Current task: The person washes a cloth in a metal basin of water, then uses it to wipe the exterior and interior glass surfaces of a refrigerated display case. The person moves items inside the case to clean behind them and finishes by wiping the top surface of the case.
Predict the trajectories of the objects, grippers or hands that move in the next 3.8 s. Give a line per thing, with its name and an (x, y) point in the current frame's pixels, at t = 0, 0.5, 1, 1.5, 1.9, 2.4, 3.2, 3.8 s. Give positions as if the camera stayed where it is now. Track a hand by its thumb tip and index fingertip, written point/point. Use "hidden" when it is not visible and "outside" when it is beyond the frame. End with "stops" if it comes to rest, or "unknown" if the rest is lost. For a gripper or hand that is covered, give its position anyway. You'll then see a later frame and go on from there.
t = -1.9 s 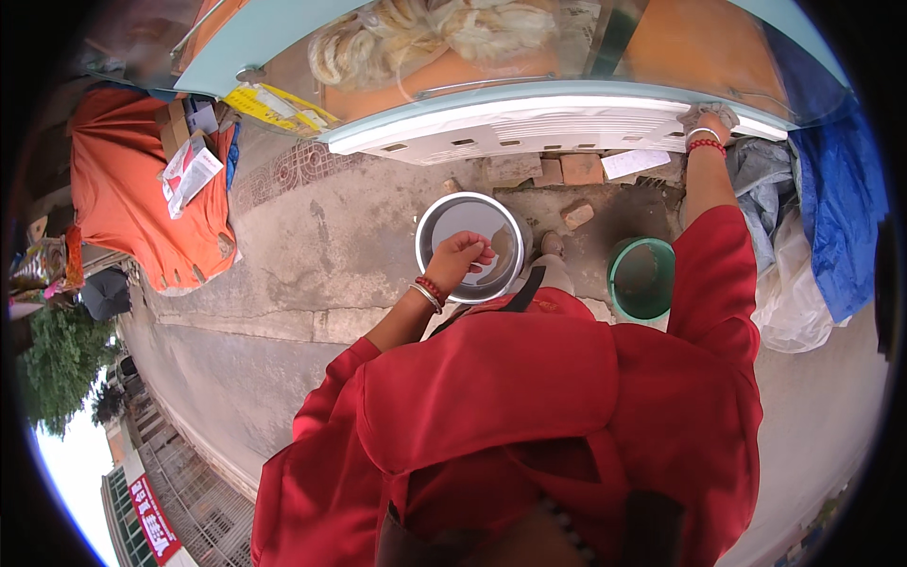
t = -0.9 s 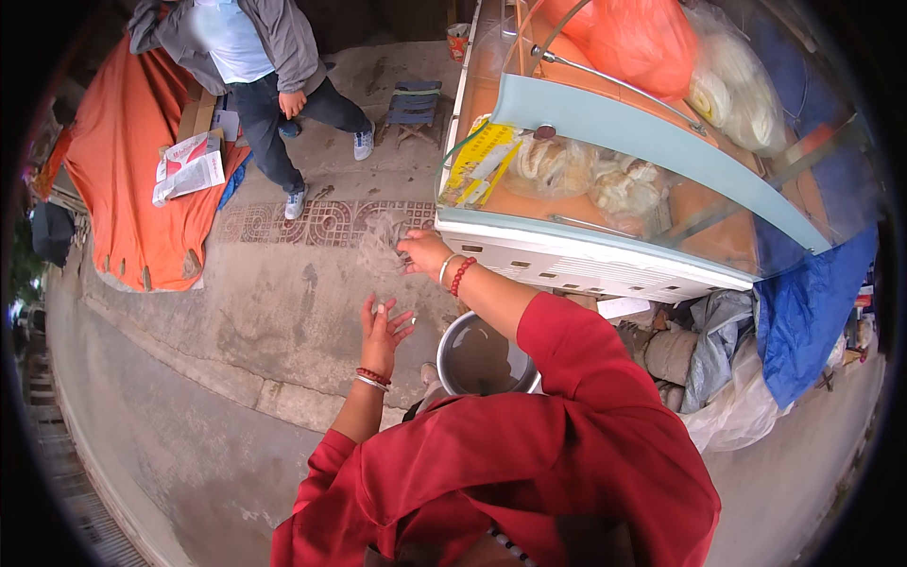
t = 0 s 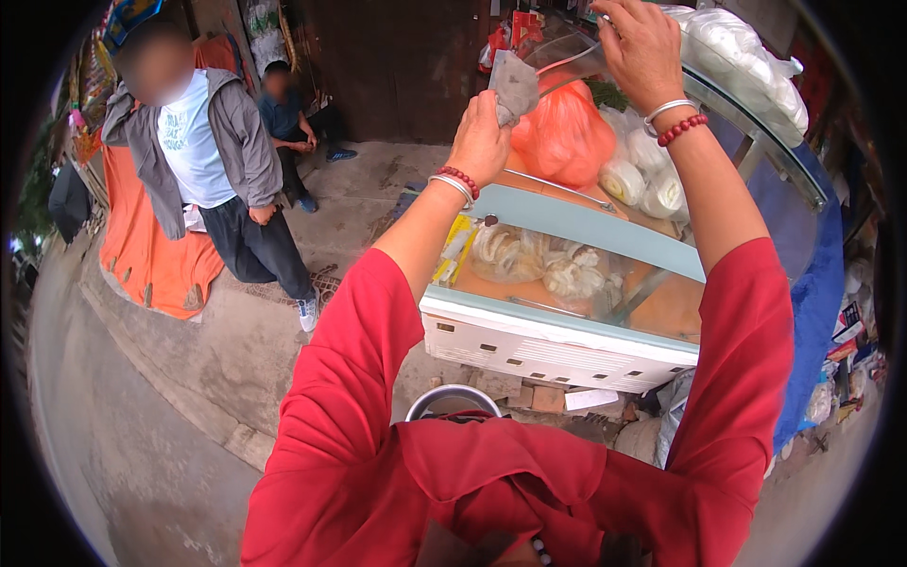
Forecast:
gray cleaning cloth: (513, 85) (499, 80) (592, 48) (473, 153) (537, 80) (609, 47) (496, 145) (590, 59)
left hand: (503, 125)/(495, 102) (504, 114)/(500, 91) (572, 81)/(564, 65) (479, 178)/(472, 160) (528, 113)/(518, 93) (589, 78)/(584, 58) (492, 168)/(488, 149) (574, 61)/(587, 48)
right hand: (605, 26)/(598, 12) outside unknown

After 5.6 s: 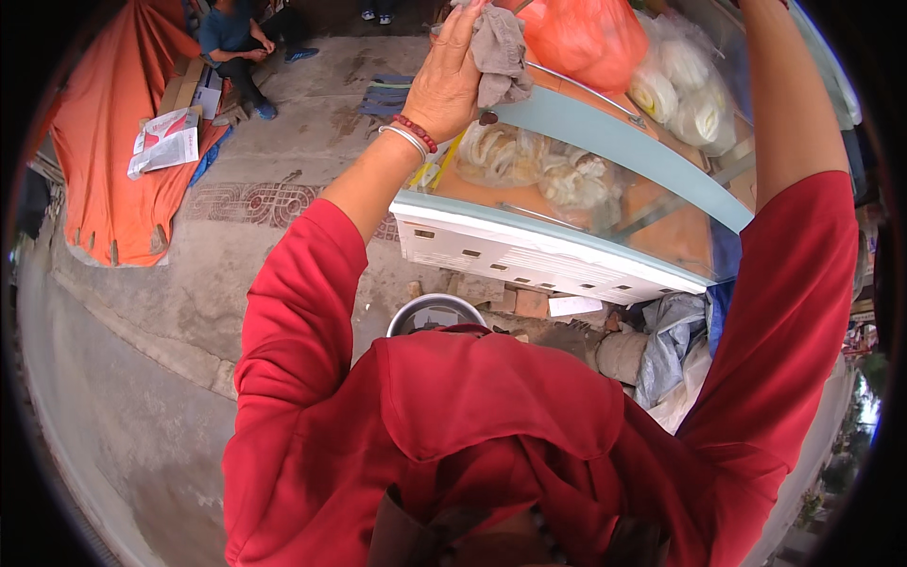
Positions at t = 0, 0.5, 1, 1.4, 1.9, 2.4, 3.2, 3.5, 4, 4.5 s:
gray cleaning cloth: (499, 54) (547, 24) (498, 23) (518, 11) outside outside outside outside outside outside
left hand: (478, 67)/(493, 31) (516, 32)/outside (489, 29)/(512, 28) (516, 5)/(525, 11) outside outside (618, 5)/outside outside outside outside

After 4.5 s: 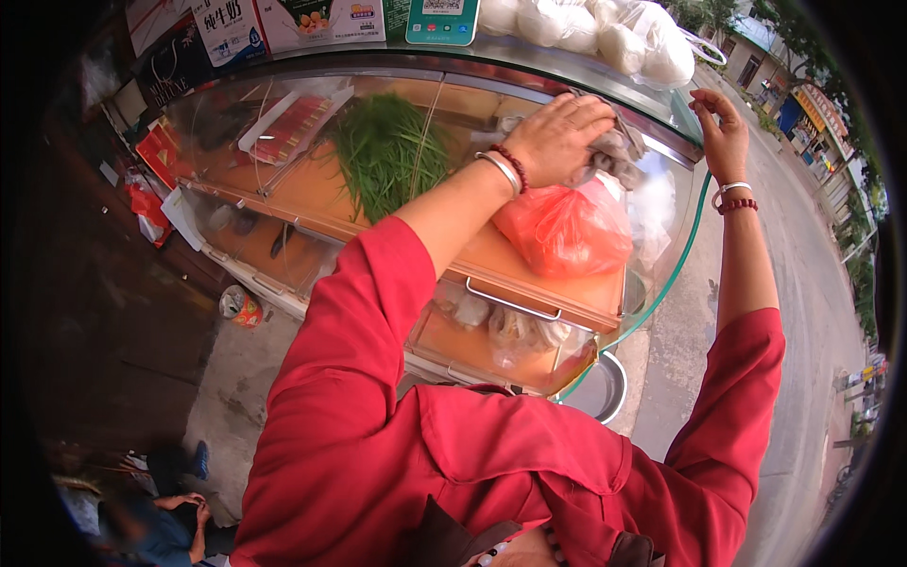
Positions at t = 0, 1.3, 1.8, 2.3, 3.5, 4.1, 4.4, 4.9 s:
gray cleaning cloth: (609, 149) (661, 257) (513, 255) (396, 138) (305, 73) (283, 153) (275, 199) (383, 224)
left hand: (582, 146)/(607, 120) (651, 257)/(669, 233) (513, 274)/(520, 239) (408, 154)/(393, 123) (335, 89)/(314, 64) unknown

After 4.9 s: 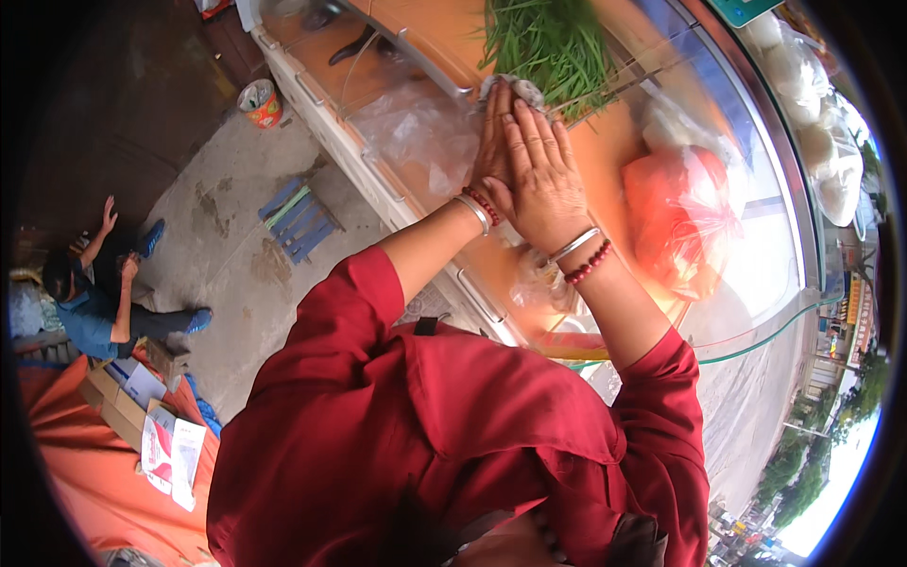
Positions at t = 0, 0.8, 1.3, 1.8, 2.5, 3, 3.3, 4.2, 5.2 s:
gray cleaning cloth: (516, 94) (473, 234) (527, 209) (605, 324) (442, 236) (485, 308) (540, 356) (456, 198) (384, 47)
left hand: (549, 143)/(522, 91) (466, 250)/(453, 228) (549, 255)/(553, 215) (589, 359)/(622, 346) (426, 248)/(440, 243) (484, 323)/(481, 304) (524, 362)/(538, 361) (357, 274)/(368, 265) (271, 230)/(273, 235)
right hand: (492, 178)/(513, 117) (455, 287)/(462, 252) (511, 296)/(534, 266) (547, 369)/(571, 357) (426, 264)/(430, 247) (488, 336)/(490, 325) (529, 366)/(526, 357) (465, 201)/(455, 202) (393, 49)/(375, 48)

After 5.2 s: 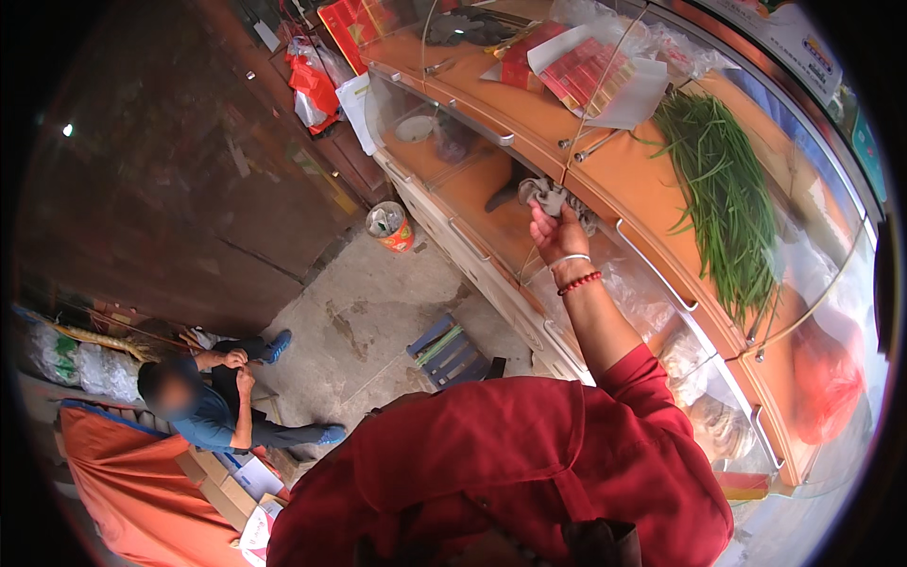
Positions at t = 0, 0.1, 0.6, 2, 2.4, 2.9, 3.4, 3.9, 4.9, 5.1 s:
gray cleaning cloth: (556, 200) (545, 191) (606, 273) (575, 38) outside outside (487, 80) (484, 69) (382, 39) outside
left hand: (442, 390)/(442, 392) (437, 377)/(437, 381) (413, 355)/(412, 361) (606, 123)/(595, 57) (581, 24)/outside outside (512, 149)/(481, 87) (499, 115)/(481, 66) (386, 32)/(374, 33) outside
right hand: (566, 203)/(545, 200) (549, 191)/(529, 190) (611, 285)/(600, 278) (586, 101)/(587, 58) (562, 16)/outside (442, 1)/outside (504, 129)/(495, 94) (498, 107)/(482, 74) unknown

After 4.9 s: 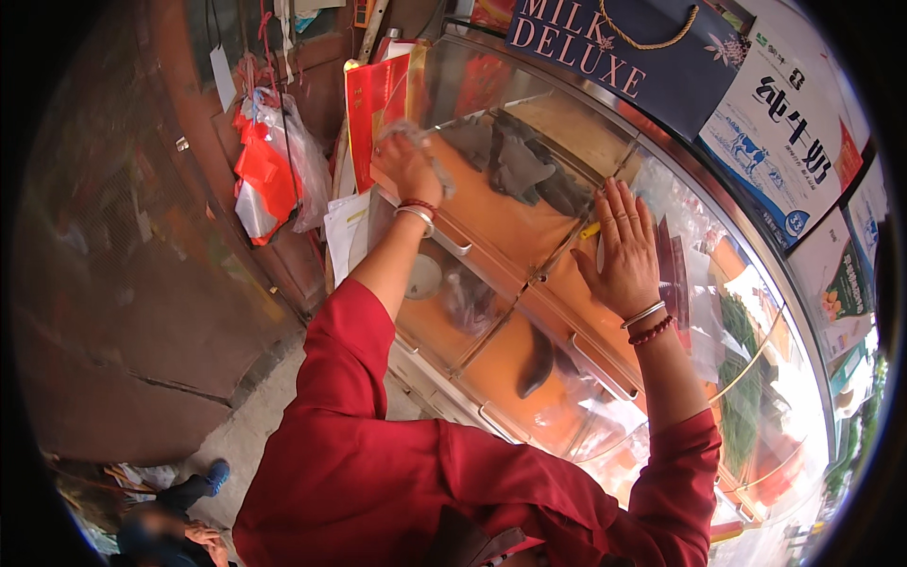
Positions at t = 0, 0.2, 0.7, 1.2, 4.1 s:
gray cleaning cloth: (411, 150) (449, 73) (542, 162) (462, 205) (489, 385)
left hand: (422, 141)/(399, 134) (470, 81)/(450, 65) (568, 111)/(568, 90) (468, 224)/(457, 198) (499, 391)/(486, 379)

